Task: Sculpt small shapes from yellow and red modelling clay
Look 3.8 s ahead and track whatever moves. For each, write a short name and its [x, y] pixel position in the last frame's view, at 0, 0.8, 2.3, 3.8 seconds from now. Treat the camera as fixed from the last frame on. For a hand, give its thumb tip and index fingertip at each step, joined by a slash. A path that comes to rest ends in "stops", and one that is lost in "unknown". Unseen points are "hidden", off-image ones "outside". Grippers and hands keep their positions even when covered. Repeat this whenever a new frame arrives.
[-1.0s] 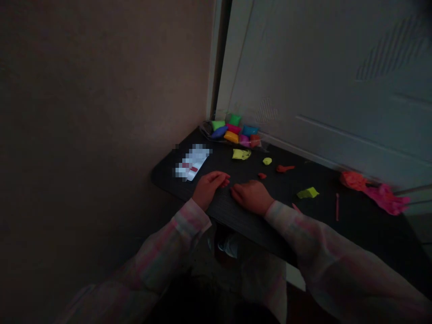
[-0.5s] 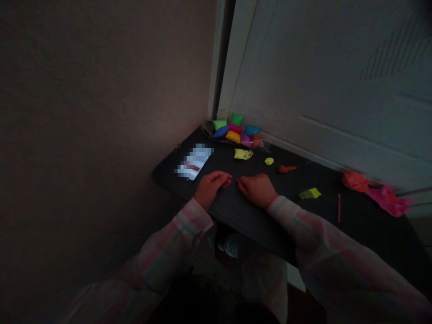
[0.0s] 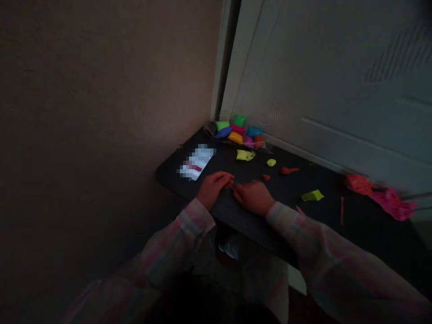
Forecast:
right hand: [235, 189]/[239, 192] [239, 182]/[244, 187] [238, 195]/[243, 199] [231, 192]/[236, 196]

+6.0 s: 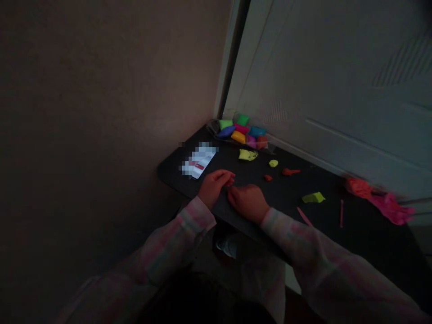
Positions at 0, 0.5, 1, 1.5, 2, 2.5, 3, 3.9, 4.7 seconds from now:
thin red clay strip: hidden hidden [230, 190] [243, 194] [242, 192] [263, 177] [336, 191] [312, 196] [267, 199]
left hand: [231, 173]/[234, 175] [229, 172]/[232, 175] [224, 171]/[228, 172] [224, 171]/[228, 172] [225, 171]/[228, 173] [225, 170]/[226, 172] [226, 171]/[226, 171] [233, 176]/[233, 174] [259, 201]/[261, 200]
right hand: [231, 187]/[236, 189] [233, 180]/[238, 183] [229, 182]/[233, 185] [239, 168]/[242, 176] [241, 192]/[241, 191] [265, 182]/[261, 182] [348, 190]/[346, 189] [331, 198]/[328, 195] [302, 216]/[305, 210]

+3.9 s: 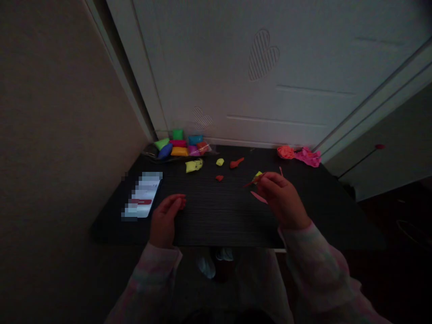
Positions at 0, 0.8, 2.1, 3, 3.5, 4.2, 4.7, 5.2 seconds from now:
thin red clay strip: [252, 184] [225, 202] [220, 205] [223, 206] [223, 204] [219, 207] [222, 212] [217, 214]
pink plastic clay knife: [259, 197] [263, 199] [231, 205] [233, 207] [235, 202] [220, 217] [219, 216] [226, 213]
left hand: [182, 198]/[184, 196] [219, 209]/[220, 206] [225, 215]/[226, 205] [225, 215]/[227, 206] [223, 213]/[223, 202] [210, 217]/[211, 213] stops
right hand: [262, 180]/[261, 178] [258, 201]/[259, 194] [235, 212]/[229, 207] [236, 213]/[232, 210] [239, 208]/[235, 202] [223, 224]/[219, 222] [223, 225]/[218, 222] [229, 218]/[225, 214]

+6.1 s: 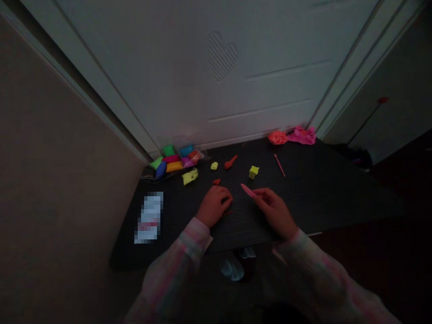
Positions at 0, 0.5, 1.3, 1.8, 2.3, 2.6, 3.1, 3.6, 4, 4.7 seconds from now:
larger red clay lump: [230, 163] [230, 163] [230, 163] [230, 163] [228, 169] [217, 179] [220, 185] stops
left hand: [232, 200]/[233, 201] [230, 204]/[231, 205] [218, 181]/[221, 183] [222, 173]/[226, 161] [229, 171]/[230, 172] [214, 173]/[215, 177] [226, 186]/[223, 181] [219, 185]/[224, 182] [218, 189]/[226, 180] [224, 188]/[224, 188]

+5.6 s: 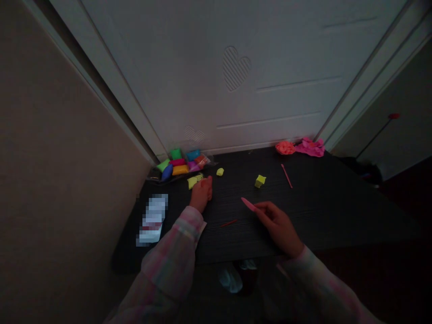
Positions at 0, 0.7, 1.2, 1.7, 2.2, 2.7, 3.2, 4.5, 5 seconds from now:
left hand: [211, 175]/[209, 188] [209, 174]/[209, 186] [207, 173]/[211, 188] [216, 178]/[219, 177] [207, 175]/[210, 188] [204, 173]/[214, 184] [214, 177]/[217, 183] [197, 173]/[209, 190] [219, 180]/[221, 183]

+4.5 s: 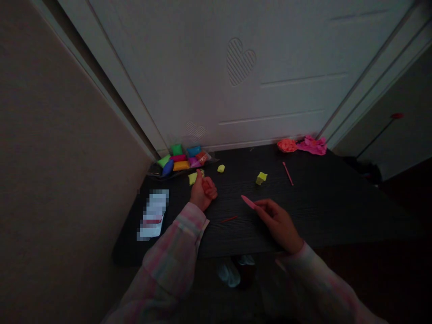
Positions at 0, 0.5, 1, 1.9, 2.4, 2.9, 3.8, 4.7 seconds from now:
thin red clay strip: [230, 219] [230, 219] [230, 219] [230, 219] [230, 219] [232, 215] [254, 272] [262, 284]
pink plastic clay knife: [251, 203] [251, 203] [251, 203] [248, 200] [241, 200] stops
larger red clay lump: [206, 184] [216, 185] [217, 185] [223, 181] hidden hidden [209, 202] [209, 202]
left hand: [199, 169]/[210, 186] [221, 176]/[222, 180] [219, 178]/[217, 168] [226, 184]/[227, 175] [228, 187]/[230, 182] [225, 188]/[227, 183] [268, 279]/[269, 275] [274, 298]/[271, 283]
right hand: [256, 208]/[253, 206] [256, 208]/[253, 206] [255, 208]/[253, 206] [255, 208]/[248, 203] [242, 218]/[237, 212] [243, 215]/[238, 214] [289, 283]/[274, 274] [301, 282]/[288, 290]

